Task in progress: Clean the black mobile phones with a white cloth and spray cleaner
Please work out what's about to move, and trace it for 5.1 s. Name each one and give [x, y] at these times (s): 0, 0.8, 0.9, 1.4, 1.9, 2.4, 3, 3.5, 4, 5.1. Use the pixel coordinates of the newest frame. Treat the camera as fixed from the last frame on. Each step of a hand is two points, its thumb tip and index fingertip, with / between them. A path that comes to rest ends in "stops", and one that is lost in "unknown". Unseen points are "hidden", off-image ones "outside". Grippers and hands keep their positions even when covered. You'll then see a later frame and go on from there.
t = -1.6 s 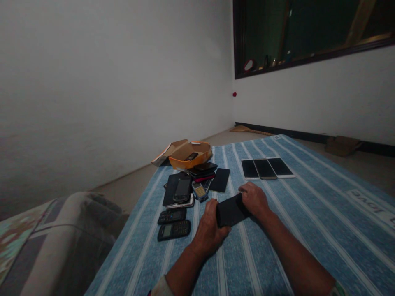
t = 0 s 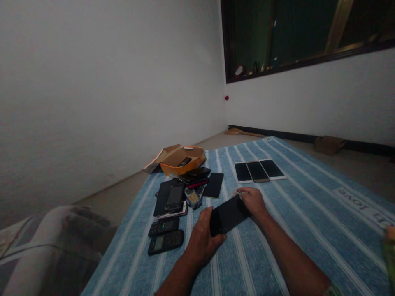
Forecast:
small white cloth: [239, 195] [237, 197] [236, 197] [237, 197] [238, 197] [229, 195] [223, 201] [225, 201] [228, 197] [224, 208]
left hand: [219, 235]/[215, 207] [221, 234]/[214, 207] [221, 234]/[214, 207] [221, 232]/[214, 208] [222, 232]/[215, 211] [221, 233]/[216, 212] [221, 233]/[218, 214] [221, 234]/[217, 213] [222, 235]/[217, 214] [224, 236]/[219, 217]
right hand: [243, 194]/[234, 191] [239, 196]/[231, 192] [239, 196]/[231, 192] [239, 197]/[230, 194] [240, 200]/[233, 202] [237, 199]/[226, 190] [229, 202]/[222, 203] [230, 201]/[225, 202] [234, 199]/[228, 200] [232, 209]/[223, 208]

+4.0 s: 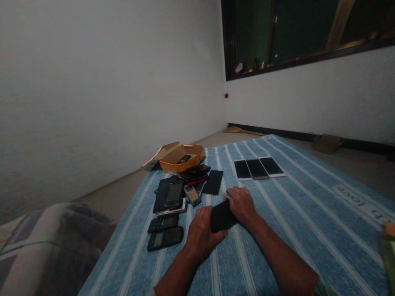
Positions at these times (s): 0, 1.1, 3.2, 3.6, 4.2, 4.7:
black smartphone: [226, 213] [226, 218] [221, 219] [231, 221] [234, 220] [234, 219]
small white cloth: [227, 195] [223, 205] [219, 203] [221, 203] hidden hidden
left hand: [221, 232]/[216, 211] [223, 233]/[218, 214] [215, 213]/[214, 208] [230, 165]/[229, 163] unknown
right hand: [233, 197]/[227, 197] [231, 206]/[223, 205] [225, 212]/[217, 209] [226, 214]/[218, 212] stops

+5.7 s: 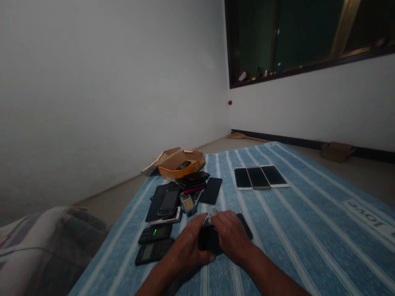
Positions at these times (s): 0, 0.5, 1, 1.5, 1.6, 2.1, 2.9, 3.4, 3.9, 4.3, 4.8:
small white cloth: [209, 219] [231, 209] [233, 212] [239, 213] [231, 218] [222, 228] [237, 222] [216, 238] [208, 241] [207, 235] [213, 228]
left hand: [208, 260]/[210, 216] [212, 259]/[210, 219] [216, 257]/[211, 217] [216, 256]/[211, 216] [216, 255]/[211, 216] [217, 254]/[211, 215] [218, 255]/[213, 215] [212, 274]/[212, 217] [210, 267]/[212, 217] stops
right hand: [216, 228]/[211, 227] [237, 216]/[231, 217] [238, 224]/[228, 219] [244, 229]/[233, 224] [239, 235]/[227, 228] [233, 246]/[221, 236] [243, 241]/[233, 231] [227, 261]/[213, 248] [217, 262]/[207, 254] [214, 254]/[206, 246] [219, 245]/[210, 237]

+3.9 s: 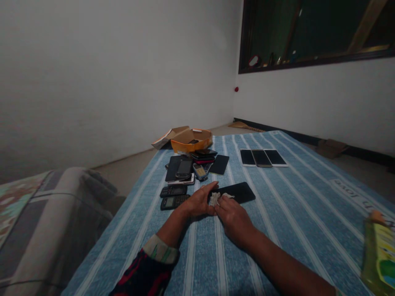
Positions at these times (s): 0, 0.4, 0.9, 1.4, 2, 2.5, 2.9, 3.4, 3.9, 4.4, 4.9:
small white cloth: [215, 198] [215, 194] [220, 189] [222, 188] [224, 189] [238, 183] [238, 183] [233, 184] [221, 185] [233, 177] [235, 176]
left hand: [216, 215]/[219, 182] [217, 215]/[219, 182] [218, 216]/[218, 182] [220, 214]/[218, 183] [220, 214]/[219, 183] [220, 214]/[219, 184] [220, 214]/[219, 184] [218, 209]/[218, 183] [220, 196]/[221, 186] [220, 193]/[220, 191] [220, 193]/[220, 197]
right hand: [222, 212]/[214, 207] [220, 207]/[213, 201] [225, 202]/[217, 196] [229, 199]/[220, 194] [231, 198]/[222, 194] [241, 193]/[232, 188] [242, 193]/[233, 189] [237, 196]/[227, 190] [231, 200]/[219, 190] [240, 192]/[229, 181] [242, 190]/[232, 181]

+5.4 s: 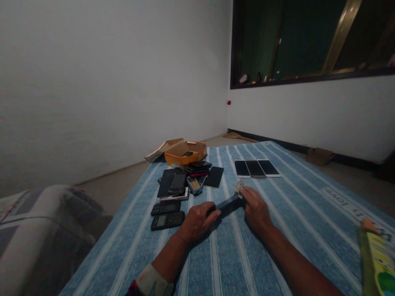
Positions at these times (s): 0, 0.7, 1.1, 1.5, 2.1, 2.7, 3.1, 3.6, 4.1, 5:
small white cloth: [239, 189] [241, 191] [222, 204] [221, 202] [221, 203] [217, 203] [227, 196] [231, 192] [238, 187] [235, 201]
left hand: [219, 211]/[218, 213] [222, 223]/[219, 204] [219, 227]/[221, 203] [219, 228]/[218, 206] [219, 229]/[215, 206] [218, 226]/[216, 204] [218, 228]/[215, 206] [216, 227]/[216, 205] [214, 225]/[216, 197] [219, 221]/[222, 197]
right hand: [249, 200]/[237, 191] [250, 203]/[239, 195] [232, 217]/[219, 211] [231, 218]/[218, 205] [231, 218]/[217, 211] [226, 217]/[212, 207] [235, 210]/[222, 201] [239, 204]/[228, 194] [247, 198]/[237, 186] [240, 201]/[231, 196]

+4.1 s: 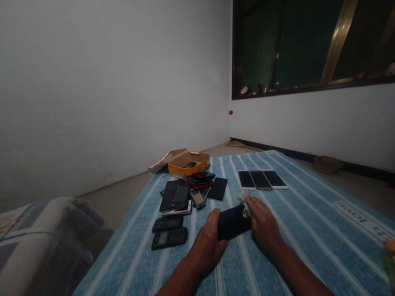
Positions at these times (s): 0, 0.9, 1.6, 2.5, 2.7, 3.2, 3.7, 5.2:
black smartphone: [235, 221] [240, 223] [245, 223] [242, 223] [242, 223] [244, 222] [245, 222] [242, 224]
small white cloth: [244, 200] [242, 215] [234, 219] [247, 214] [245, 215] [235, 220] [230, 219] [232, 223]
left hand: [220, 243]/[222, 211] [225, 239]/[228, 212] [226, 238]/[230, 215] [225, 238]/[229, 213] [226, 239]/[229, 213] [225, 239]/[229, 214] [226, 237]/[231, 214] [225, 233]/[226, 224]
right hand: [254, 212]/[243, 198] [247, 216]/[237, 210] [239, 221]/[230, 214] [252, 213]/[247, 214] [250, 215]/[244, 213] [239, 219]/[231, 213] [233, 222]/[227, 216] [237, 222]/[230, 220]

